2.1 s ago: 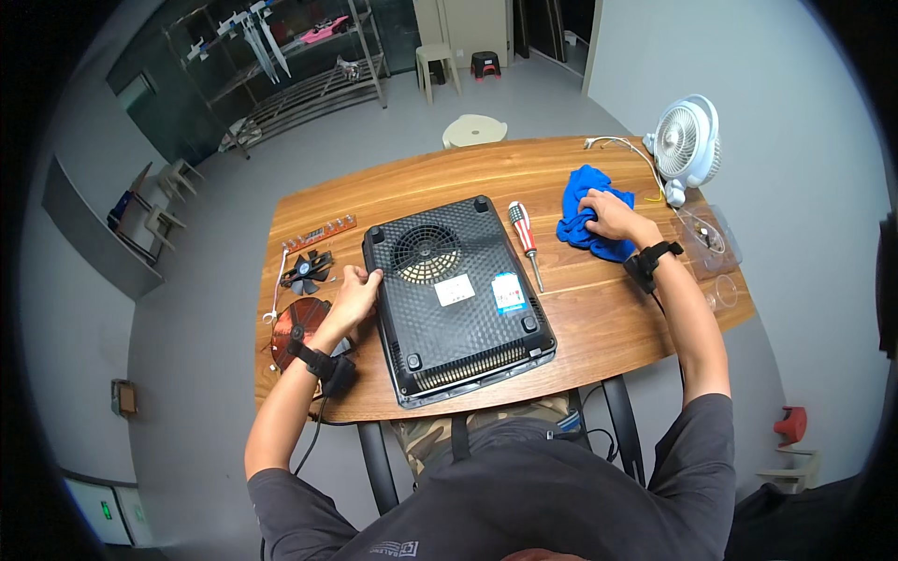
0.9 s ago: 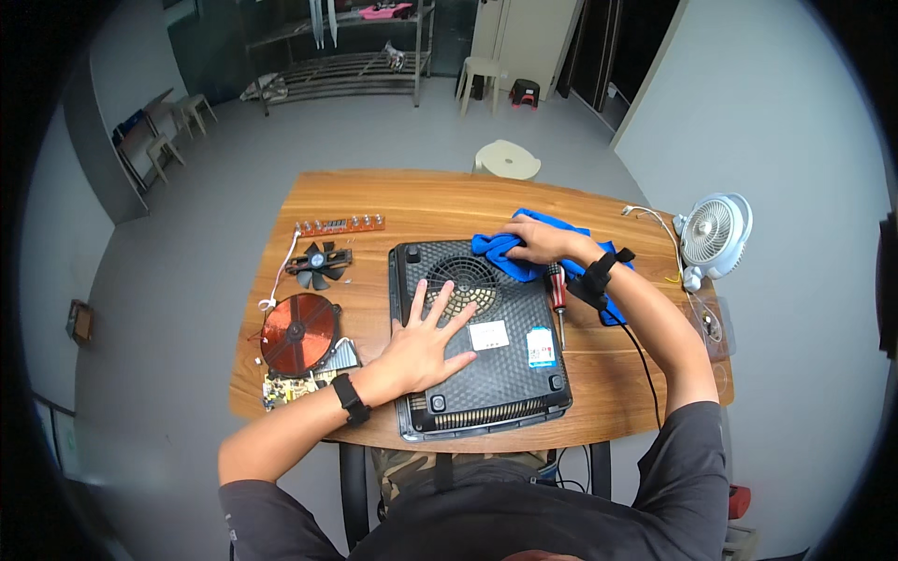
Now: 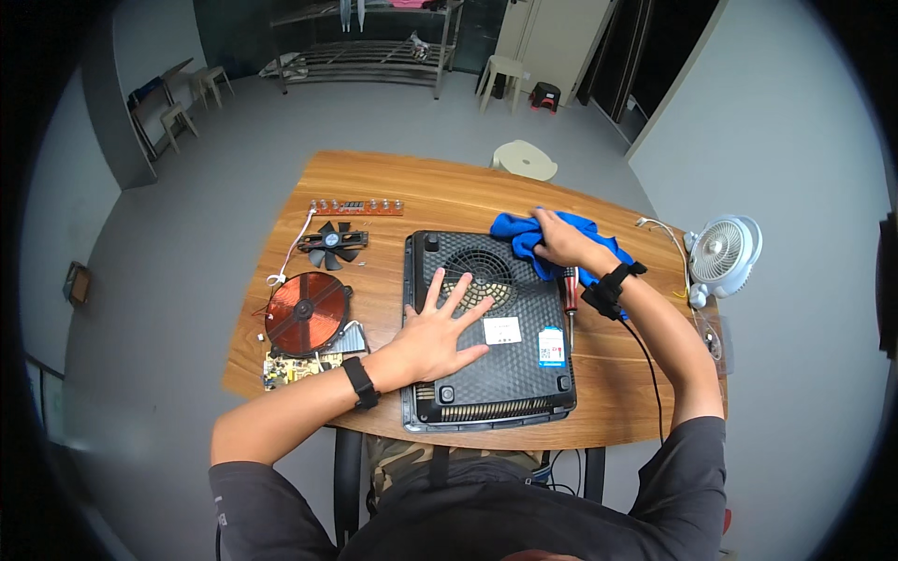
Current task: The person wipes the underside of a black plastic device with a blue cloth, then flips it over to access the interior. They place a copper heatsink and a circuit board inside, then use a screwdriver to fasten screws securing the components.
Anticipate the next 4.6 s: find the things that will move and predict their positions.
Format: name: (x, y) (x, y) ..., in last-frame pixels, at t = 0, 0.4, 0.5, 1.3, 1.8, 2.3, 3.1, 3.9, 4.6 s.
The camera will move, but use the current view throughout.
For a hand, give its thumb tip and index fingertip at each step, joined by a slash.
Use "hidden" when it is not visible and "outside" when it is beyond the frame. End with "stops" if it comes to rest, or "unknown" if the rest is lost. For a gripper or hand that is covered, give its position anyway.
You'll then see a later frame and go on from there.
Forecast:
blue cloth: (550, 241) (559, 248) (559, 246) (548, 232) (485, 215) (474, 223) (461, 216) (479, 211) (477, 220)
right hand: (534, 246)/(535, 216) (535, 241)/(539, 231) (536, 241)/(535, 229) (513, 243)/(501, 231) (449, 232)/(427, 213) (427, 253)/(439, 209) (413, 249)/(407, 247) (446, 229)/(442, 219) (456, 261)/(452, 245)

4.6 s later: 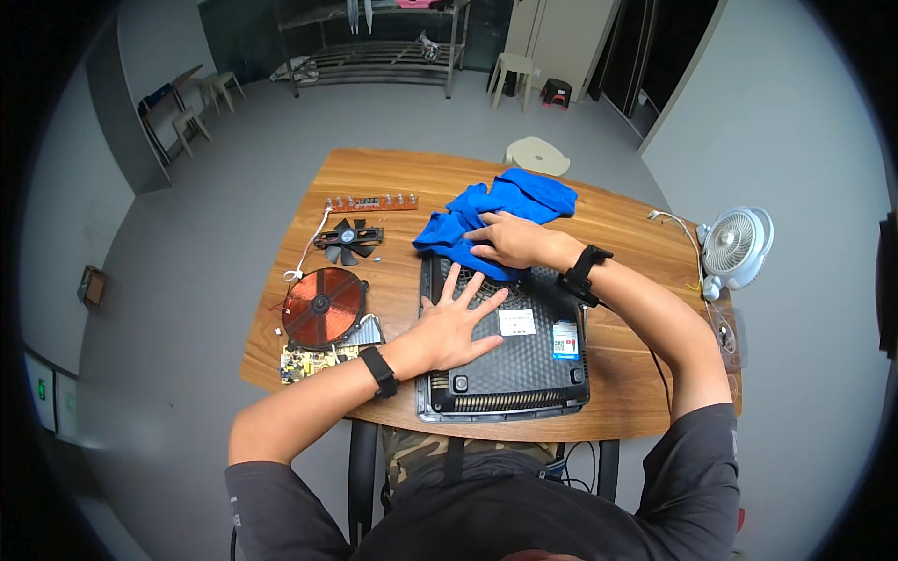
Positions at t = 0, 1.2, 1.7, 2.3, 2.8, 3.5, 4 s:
blue cloth: (491, 215) (532, 240) (536, 239) (529, 237) (517, 231) (515, 232) (499, 234)
left hand: (499, 343)/(503, 296) (498, 342)/(502, 295) (498, 342)/(502, 294) (497, 341)/(502, 294) (496, 342)/(498, 299) (496, 403)/(505, 331) (499, 403)/(510, 332)
right hand: (471, 255)/(468, 240) (560, 288)/(550, 269) (560, 285)/(546, 267) (533, 269)/(522, 247) (498, 270)/(482, 250) (482, 283)/(471, 255) (462, 273)/(451, 252)

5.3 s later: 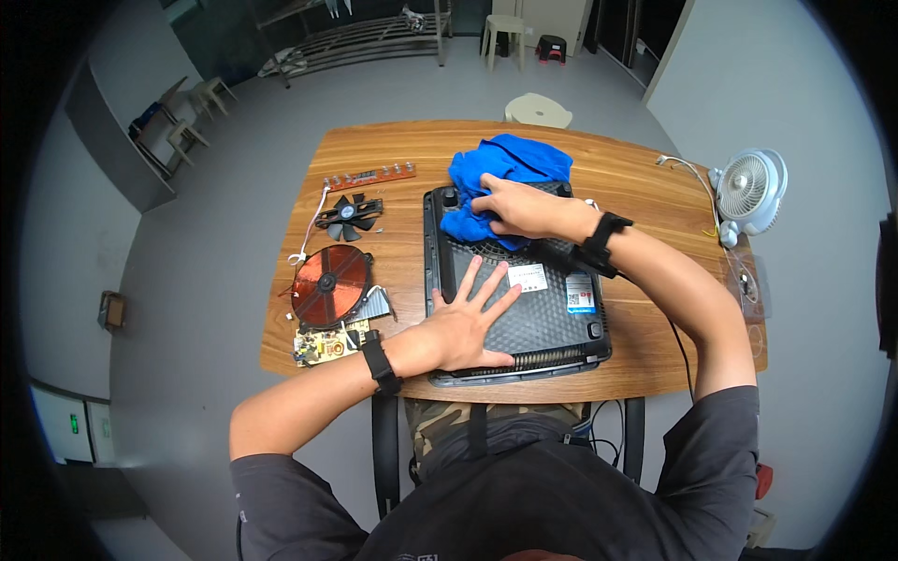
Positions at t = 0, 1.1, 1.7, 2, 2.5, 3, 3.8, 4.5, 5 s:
blue cloth: (498, 180) (562, 264) (562, 263) (565, 262) (550, 223) (538, 226) (516, 256) (514, 244) (505, 264)
left hand: (510, 364)/(517, 289) (504, 367)/(509, 292) (499, 367)/(506, 290) (500, 367)/(506, 290) (500, 369)/(506, 294) (504, 367)/(495, 292) (487, 369)/(482, 286) (477, 377)/(493, 287) (450, 272)/(464, 256)
right hand: (496, 227)/(477, 211) (595, 360)/(583, 320) (594, 345)/(579, 322) (604, 338)/(585, 299) (564, 276)/(567, 225) (531, 301)/(529, 248) (511, 363)/(499, 324) (524, 312)/(509, 285) (502, 351)/(484, 322)

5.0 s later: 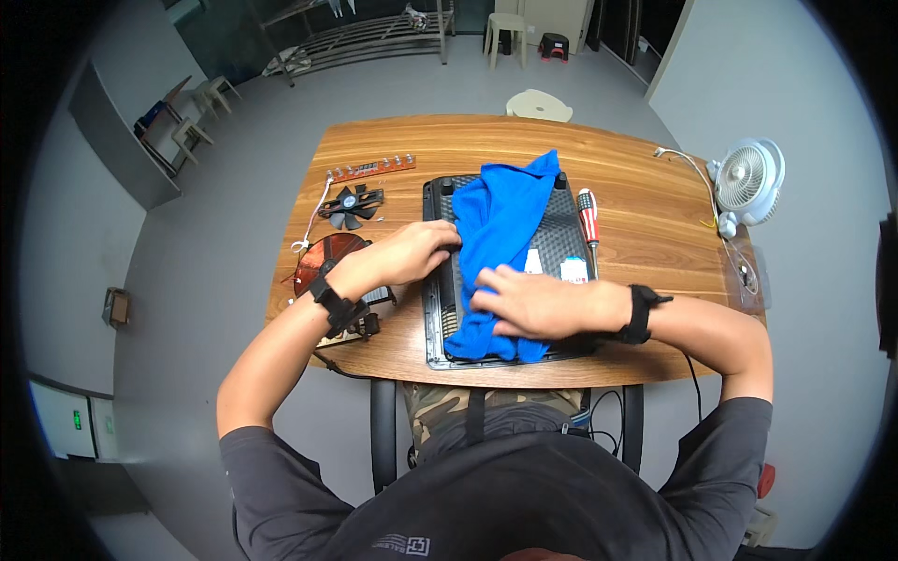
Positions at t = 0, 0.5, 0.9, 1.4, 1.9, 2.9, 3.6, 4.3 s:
blue cloth: (498, 245) (477, 251) (490, 233) (563, 160) (685, 174) (672, 225) stops
black plastic vented casing: (511, 264) (507, 264) (510, 264) (514, 269) (515, 264) (514, 265) (509, 263) (433, 253)
left hand: (447, 258)/(461, 243) (441, 240)/(454, 237) (440, 230)/(459, 210) (445, 235)/(462, 226) (455, 254)/(462, 241) (448, 264)/(428, 232) (449, 252)/(423, 221) (370, 183)/(338, 154)
right hand: (497, 334)/(480, 306) (457, 358)/(433, 328) (452, 309)/(435, 290) (586, 171)/(568, 143) (710, 171)/(707, 144) (584, 262)/(596, 238) (559, 269)/(579, 241) (496, 273)/(510, 237)

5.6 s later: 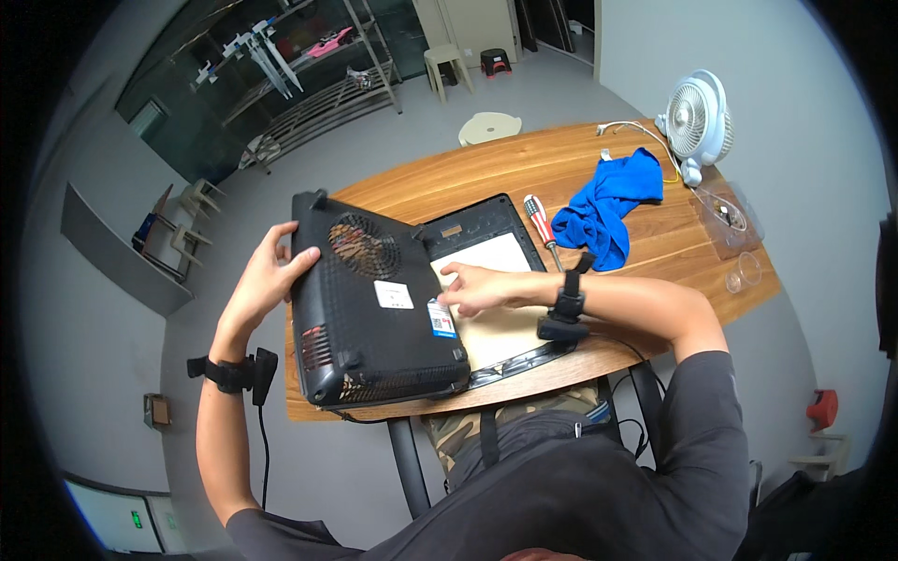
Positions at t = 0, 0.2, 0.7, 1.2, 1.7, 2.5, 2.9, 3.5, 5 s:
black plastic vented casing: (376, 303) (393, 282) (487, 275) (479, 279) (487, 284) (482, 292) (481, 293) (483, 295) (474, 290)
left hand: (318, 247)/(303, 225) (350, 217)/(347, 192) (513, 193)/(478, 153) (414, 233)/(403, 230) (414, 282)/(401, 300) (406, 300)/(396, 316) (411, 299)/(396, 306) (408, 300)/(389, 300) (400, 289)/(386, 302)
right hand: (439, 294)/(443, 281) (447, 238)/(452, 244) (493, 210)/(526, 215) (535, 242)/(548, 234) (546, 256)/(555, 244) (542, 264)/(553, 254) (545, 262)/(548, 238) (547, 263)/(552, 241) (531, 251)/(544, 247)

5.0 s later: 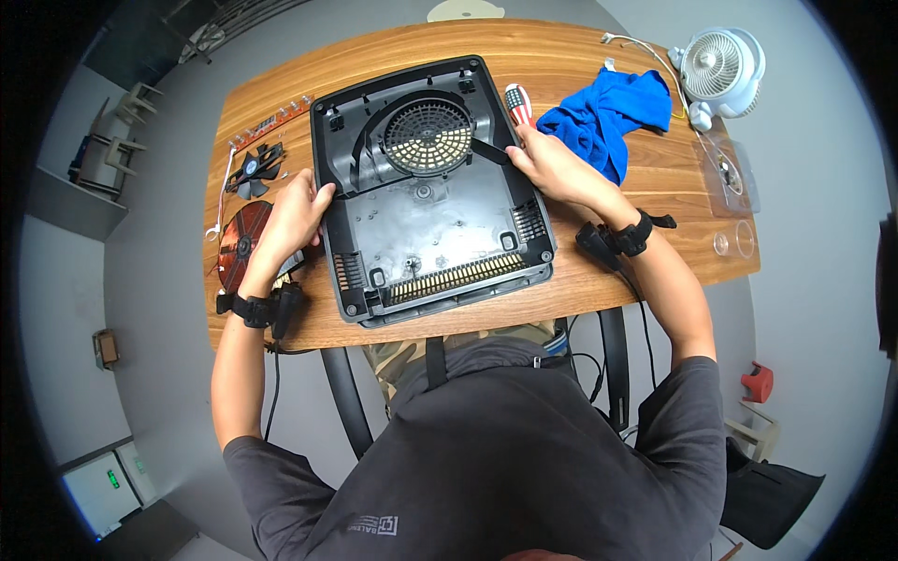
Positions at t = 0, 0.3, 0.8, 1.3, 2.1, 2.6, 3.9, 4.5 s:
round copper coil: (248, 244) (248, 244) (248, 244) (248, 244) (248, 244) (248, 244) (251, 235) (261, 218)
yellow main circuit board: (210, 305) (210, 305) (210, 305) (210, 305) (210, 305) (210, 305) (201, 331) (212, 332)
left hand: (334, 184)/(315, 200) (344, 195)/(329, 207) (343, 201)/(327, 209) (315, 188)/(304, 197) (277, 200)/(273, 200) (228, 252)/(228, 256) (274, 319)/(260, 291) (270, 317)/(256, 291)
right hand: (507, 150)/(522, 148) (518, 159)/(531, 156) (519, 166)/(532, 163) (521, 167)/(535, 164) (522, 165)/(537, 167) (515, 145)/(535, 147) (277, 193)/(283, 195) (292, 179)/(292, 186)

